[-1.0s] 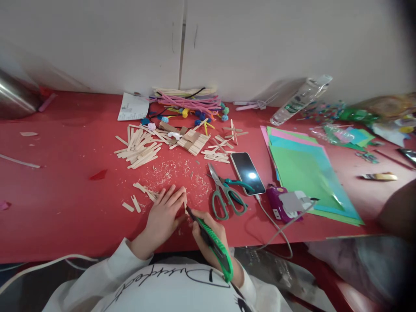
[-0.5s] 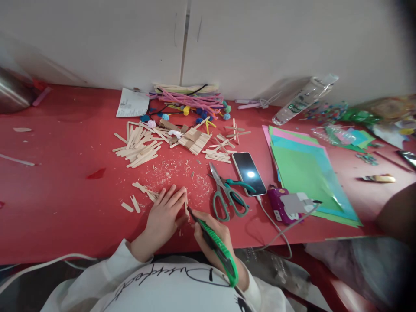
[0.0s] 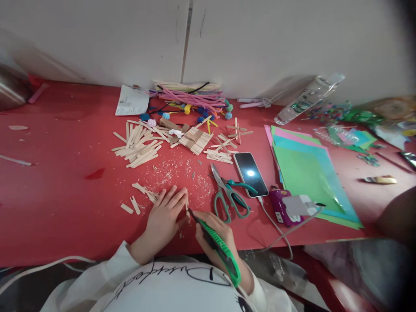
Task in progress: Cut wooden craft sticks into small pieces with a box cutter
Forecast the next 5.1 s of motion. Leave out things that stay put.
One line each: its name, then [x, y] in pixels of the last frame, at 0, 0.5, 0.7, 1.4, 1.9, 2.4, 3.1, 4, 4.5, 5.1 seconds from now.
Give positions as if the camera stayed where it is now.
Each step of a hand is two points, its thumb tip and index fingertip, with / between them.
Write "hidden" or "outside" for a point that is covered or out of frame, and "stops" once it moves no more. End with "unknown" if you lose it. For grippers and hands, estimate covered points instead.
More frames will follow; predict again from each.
green box cutter: [218, 244] [219, 243] [221, 243] [216, 252] [224, 231] [218, 244] [222, 229] [214, 225] [214, 216] [215, 216]
right hand: [200, 225]/[191, 215] [201, 225]/[195, 220] [202, 226]/[196, 219] [201, 225]/[187, 222] [204, 215]/[200, 214] [200, 225]/[194, 221] [204, 214]/[201, 212] [199, 206]/[194, 204] [201, 202]/[196, 203] [202, 202]/[196, 203]

